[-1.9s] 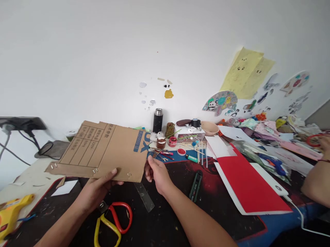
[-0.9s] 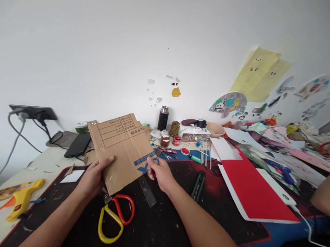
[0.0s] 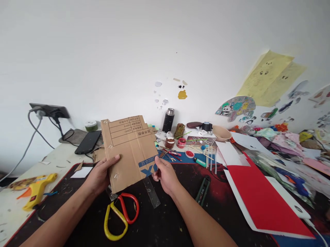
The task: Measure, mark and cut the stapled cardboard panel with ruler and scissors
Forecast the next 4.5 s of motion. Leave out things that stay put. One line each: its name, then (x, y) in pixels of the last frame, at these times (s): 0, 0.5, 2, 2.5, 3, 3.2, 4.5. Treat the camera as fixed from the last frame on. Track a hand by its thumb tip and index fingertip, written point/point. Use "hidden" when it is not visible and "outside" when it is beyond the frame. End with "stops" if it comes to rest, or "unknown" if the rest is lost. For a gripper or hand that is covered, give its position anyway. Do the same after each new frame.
stapled brown cardboard panel: (130, 152) (129, 152) (130, 176) (133, 173) (134, 172) (133, 170) (132, 173)
right hand: (155, 155)/(155, 166) (153, 156)/(152, 169) (154, 158)/(149, 162) (148, 163)/(145, 161) (149, 161)/(146, 161) (152, 158)/(148, 162) (152, 158)/(149, 164)

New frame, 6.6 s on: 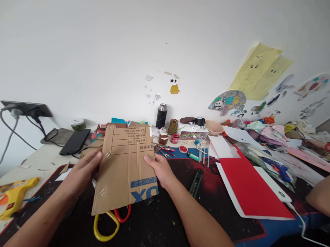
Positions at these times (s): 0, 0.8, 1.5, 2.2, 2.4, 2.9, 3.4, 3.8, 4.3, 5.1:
stapled brown cardboard panel: (128, 167) (129, 166) (117, 156) (131, 156) (114, 143) (109, 142) (110, 142) (110, 142) (120, 147) (120, 148)
clear plastic ruler: (150, 201) (150, 201) (150, 201) (150, 201) (150, 201) (140, 182) (144, 184) (139, 189) (131, 183) (129, 173)
left hand: (105, 150)/(113, 146) (120, 157)/(122, 154) (107, 162)/(105, 156) (121, 159)/(120, 159) (110, 149)/(107, 150) (103, 147)/(102, 146) (102, 147)/(105, 147) (103, 147)/(103, 146) (107, 150)/(108, 150) (111, 156)/(109, 152)
right hand: (144, 156)/(141, 156) (139, 162)/(139, 159) (157, 143)/(141, 157) (149, 151)/(146, 154) (146, 152)/(142, 160) (136, 188)/(143, 176) (146, 188)/(148, 181) (144, 196)/(150, 197) (138, 186)/(143, 187) (139, 172)/(141, 173)

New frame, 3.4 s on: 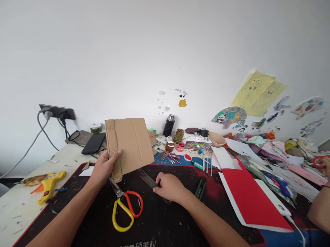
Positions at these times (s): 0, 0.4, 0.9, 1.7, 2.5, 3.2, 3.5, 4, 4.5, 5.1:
stapled brown cardboard panel: (128, 145) (127, 145) (135, 150) (135, 151) (136, 152) (132, 151) (130, 150) (130, 150) (130, 146) (134, 147)
clear plastic ruler: (154, 186) (150, 189) (144, 183) (145, 173) (148, 164) (146, 160) (149, 159) (168, 170) (148, 187) (153, 169)
left hand: (123, 149)/(122, 150) (123, 149)/(121, 148) (125, 152)/(124, 152) (128, 158)/(125, 154) (133, 162)/(127, 155) (128, 156)/(122, 152) (124, 154)/(120, 150) (125, 156)/(121, 151) (127, 153)/(121, 148) (127, 153)/(121, 149)
right hand: (154, 191)/(155, 184) (153, 197)/(158, 198) (150, 186)/(153, 188) (152, 173)/(152, 175) (154, 168)/(152, 165) (157, 162)/(156, 165) (159, 158)/(160, 163) (165, 155)/(165, 162) (142, 189)/(148, 190) (151, 172)/(157, 176)

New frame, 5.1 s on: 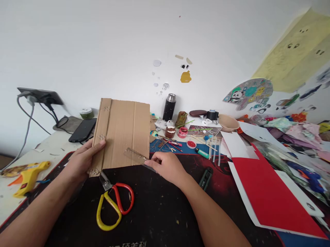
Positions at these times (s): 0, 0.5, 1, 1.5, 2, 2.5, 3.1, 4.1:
stapled brown cardboard panel: (122, 134) (125, 137) (131, 127) (129, 131) (113, 127) (109, 124) stops
clear plastic ruler: (144, 161) (150, 161) (152, 156) (139, 164) (132, 151) stops
left hand: (110, 142)/(108, 137) (100, 136)/(111, 140) (128, 158)/(133, 147) (130, 151)/(128, 141) (120, 146)/(120, 142) (120, 148)/(120, 149) stops
right hand: (144, 163)/(152, 167) (145, 158)/(155, 166) (146, 152)/(154, 162) (139, 165)/(147, 172) (151, 148)/(153, 159) (150, 147)/(154, 158) (149, 149)/(154, 159) (152, 147)/(156, 156)

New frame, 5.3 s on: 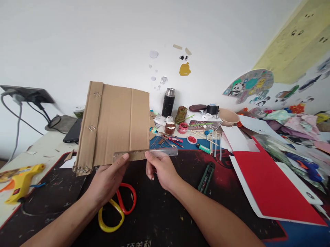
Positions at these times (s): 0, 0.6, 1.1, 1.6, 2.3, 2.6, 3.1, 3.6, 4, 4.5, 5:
stapled brown cardboard panel: (115, 125) (128, 127) (120, 126) (125, 128) (116, 117) (111, 117) (110, 121) (110, 120) (110, 120) (111, 124) (113, 125)
clear plastic ruler: (146, 154) (153, 149) (155, 149) (152, 150) (148, 155) (141, 151) stops
left hand: (129, 152)/(131, 153) (101, 135)/(108, 133) (117, 157)/(119, 150) (91, 145)/(112, 143) (130, 155)/(132, 163) (125, 152)/(127, 157) (125, 149)/(126, 153) stops
right hand: (145, 151)/(149, 165) (152, 147)/(160, 161) (152, 146)/(160, 159) (151, 147)/(161, 161) (147, 153)/(150, 166) (159, 143)/(152, 158) (157, 142)/(148, 153) (156, 142)/(150, 155) (156, 142)/(148, 154) (156, 142)/(151, 157) (158, 141)/(158, 161)

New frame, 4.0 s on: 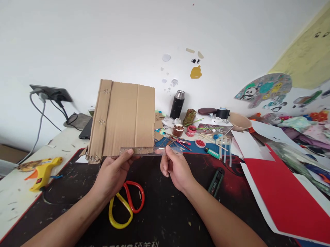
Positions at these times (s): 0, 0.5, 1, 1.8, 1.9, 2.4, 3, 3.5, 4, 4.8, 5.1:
right hand: (166, 144)/(158, 155) (167, 144)/(160, 158) (168, 142)/(167, 163) (168, 142)/(164, 160) (167, 142)/(162, 158) (165, 145)/(162, 163) (164, 146)/(163, 168) stops

